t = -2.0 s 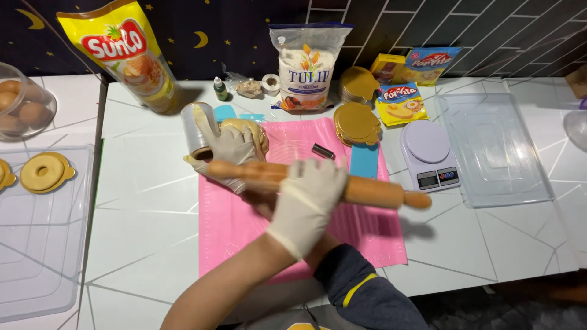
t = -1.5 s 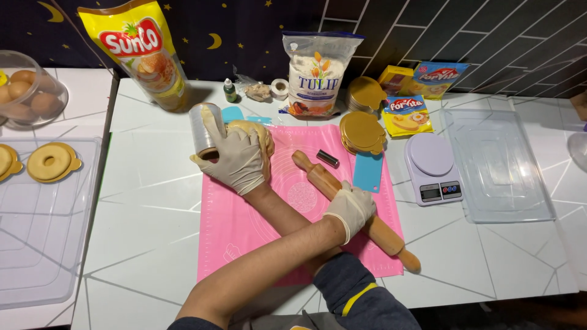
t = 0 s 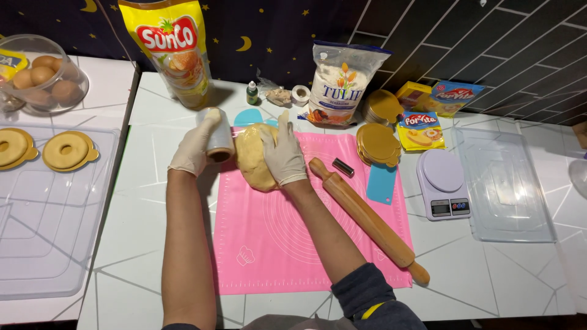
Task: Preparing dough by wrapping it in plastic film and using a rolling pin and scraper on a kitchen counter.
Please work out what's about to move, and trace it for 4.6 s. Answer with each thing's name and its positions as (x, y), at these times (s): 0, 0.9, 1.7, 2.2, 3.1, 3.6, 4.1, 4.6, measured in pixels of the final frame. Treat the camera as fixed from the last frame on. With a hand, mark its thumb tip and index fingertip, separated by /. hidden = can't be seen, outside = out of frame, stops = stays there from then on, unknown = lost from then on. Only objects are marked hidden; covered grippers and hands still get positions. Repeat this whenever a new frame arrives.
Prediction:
roll of plastic wrap: (216, 136) (205, 135) (210, 129) (206, 124) (160, 126) (169, 127) stops
left hand: (245, 107)/(223, 128) (233, 123)/(225, 113) (234, 128)/(211, 106) (230, 116)/(191, 90) (181, 104)/(117, 88) (187, 104)/(131, 84) (189, 101)/(139, 86) (189, 98)/(138, 83)
right hand: (261, 132)/(280, 115) (215, 120)/(214, 106) (228, 118)/(229, 123) (228, 121)/(225, 124) (209, 75)/(211, 78) (224, 129)/(231, 133) (258, 101)/(248, 126) (298, 119)/(303, 96)

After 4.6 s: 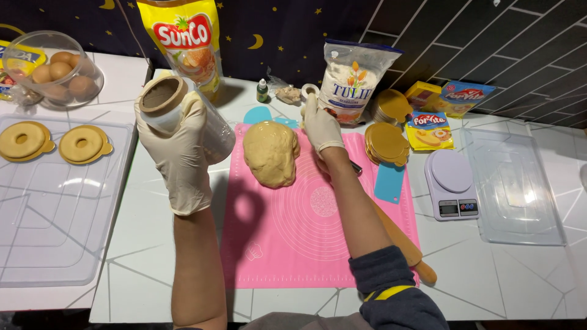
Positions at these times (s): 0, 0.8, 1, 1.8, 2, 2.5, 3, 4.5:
wooden rolling pin: (385, 225) (385, 225) (369, 228) (393, 206) (388, 208) stops
roll of plastic wrap: (188, 120) (214, 121) (215, 120) (214, 123) (216, 125) (218, 126) (225, 123) (232, 126)
small dark metal cylinder: (355, 168) (355, 168) (354, 167) (350, 165) (348, 168) (342, 180) hidden hidden
left hand: (205, 93)/(157, 78) (230, 85)/(196, 78) (220, 78)/(194, 75) (222, 77)/(195, 77) (225, 77)/(199, 77) (224, 78)/(200, 78) (239, 79)/(214, 78) (251, 84)/(228, 83)
right hand: (308, 116)/(313, 94) (300, 132)/(298, 139) (310, 127)/(310, 128) (354, 168)/(385, 142) (355, 165)/(383, 140) (301, 138)/(303, 124) (304, 131)/(304, 133) (249, 121)/(264, 133)

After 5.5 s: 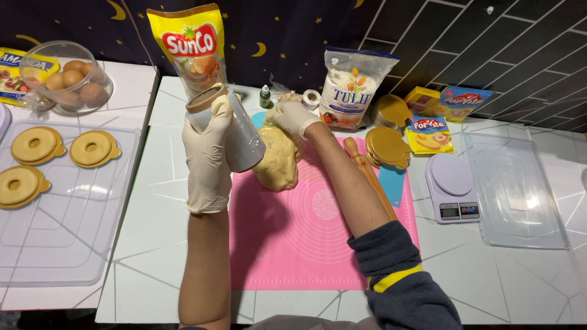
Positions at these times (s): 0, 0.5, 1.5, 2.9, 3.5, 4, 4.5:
roll of plastic wrap: (228, 127) (227, 127) (227, 128) (274, 138) (290, 152) (287, 151) (280, 158)
left hand: (244, 83)/(223, 85) (245, 84)/(222, 85) (240, 80)/(222, 82) (260, 126)/(275, 93) (272, 135)/(297, 93) (281, 135)/(280, 91) (264, 151)/(262, 84)
right hand: (261, 120)/(271, 123) (259, 127)/(270, 127) (271, 96)/(277, 107) (326, 116)/(305, 141) (310, 131)/(303, 151) (308, 130)/(306, 149) (327, 126)/(316, 132)

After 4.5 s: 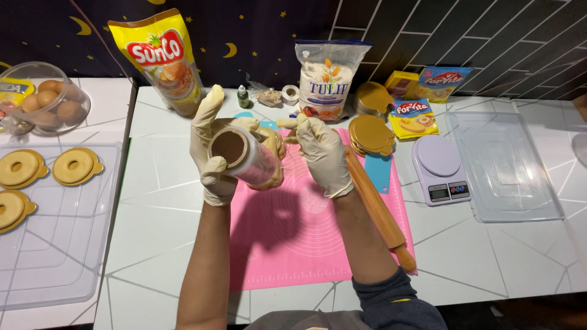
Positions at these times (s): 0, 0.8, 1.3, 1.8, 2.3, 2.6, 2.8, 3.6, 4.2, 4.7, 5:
roll of plastic wrap: (247, 158) (255, 152) (260, 152) (286, 151) (235, 130) (223, 131) (219, 133) (209, 118) (215, 123) (217, 105) (216, 95)
left hand: (226, 153)/(222, 84) (235, 135)/(228, 86) (263, 120)/(255, 97) (260, 113)/(294, 131) (223, 104)/(246, 111) (236, 104)/(228, 108) (236, 105)/(224, 106) (233, 105)/(200, 113) (234, 123)/(191, 112) (234, 94)/(189, 78) (239, 84)/(199, 67)
right hand: (298, 121)/(288, 127) (292, 127)/(282, 114) (285, 124)/(284, 127) (330, 108)/(323, 110) (253, 106)/(265, 113) (247, 114)/(250, 111) (249, 114)/(254, 111) (259, 115)/(264, 115) (267, 120)/(274, 116) (253, 98)/(252, 82) (256, 97)/(265, 104)

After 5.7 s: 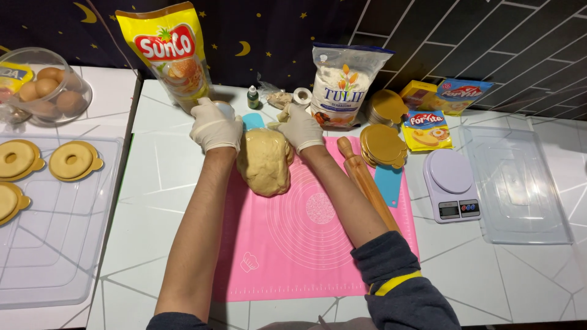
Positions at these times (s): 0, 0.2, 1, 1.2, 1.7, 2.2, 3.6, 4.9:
roll of plastic wrap: (221, 121) (221, 125) (223, 125) (221, 125) (219, 130) (218, 132) (207, 132) (148, 131)
left hand: (238, 118)/(203, 104) (239, 122)/(203, 107) (240, 120)/(202, 106) (241, 112)/(206, 110) (231, 106)/(216, 124) (240, 114)/(214, 120) (231, 116)/(203, 107) (148, 115)/(89, 91)
right hand: (270, 127)/(280, 121) (277, 123)/(287, 115) (248, 110)/(253, 119) (252, 120)/(259, 129) (234, 108)/(247, 129) (237, 123)/(246, 132) (225, 142)/(233, 142) (225, 157)/(235, 154)

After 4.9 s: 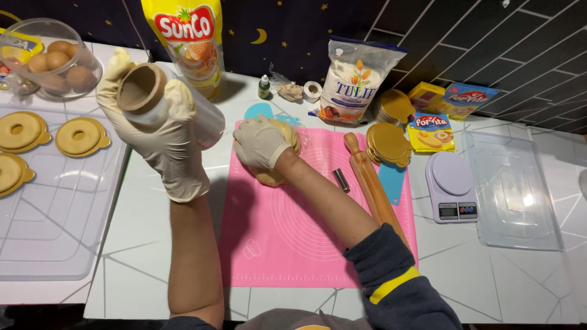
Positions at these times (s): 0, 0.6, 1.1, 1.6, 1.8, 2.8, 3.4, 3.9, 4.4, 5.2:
roll of plastic wrap: (172, 105) (193, 111) (221, 124) (277, 144) (290, 147) (277, 134) (269, 130) (261, 140) (257, 137) (257, 135)
left hand: (174, 90)/(120, 61) (190, 80)/(161, 60) (224, 79)/(204, 70) (297, 126)/(275, 92) (316, 138)/(290, 97) (272, 119)/(251, 83) (251, 128)/(230, 90) (272, 175)/(226, 128) (259, 198)/(252, 148) (240, 184)/(218, 124)
right hand: (234, 144)/(244, 142) (271, 111)/(286, 92) (288, 121)/(293, 120) (300, 136)/(309, 116) (306, 138)/(313, 131) (306, 135)/(304, 139) (293, 159)/(293, 165) (292, 151)/(302, 132) (286, 155)/(289, 153) (285, 169)/(287, 163)

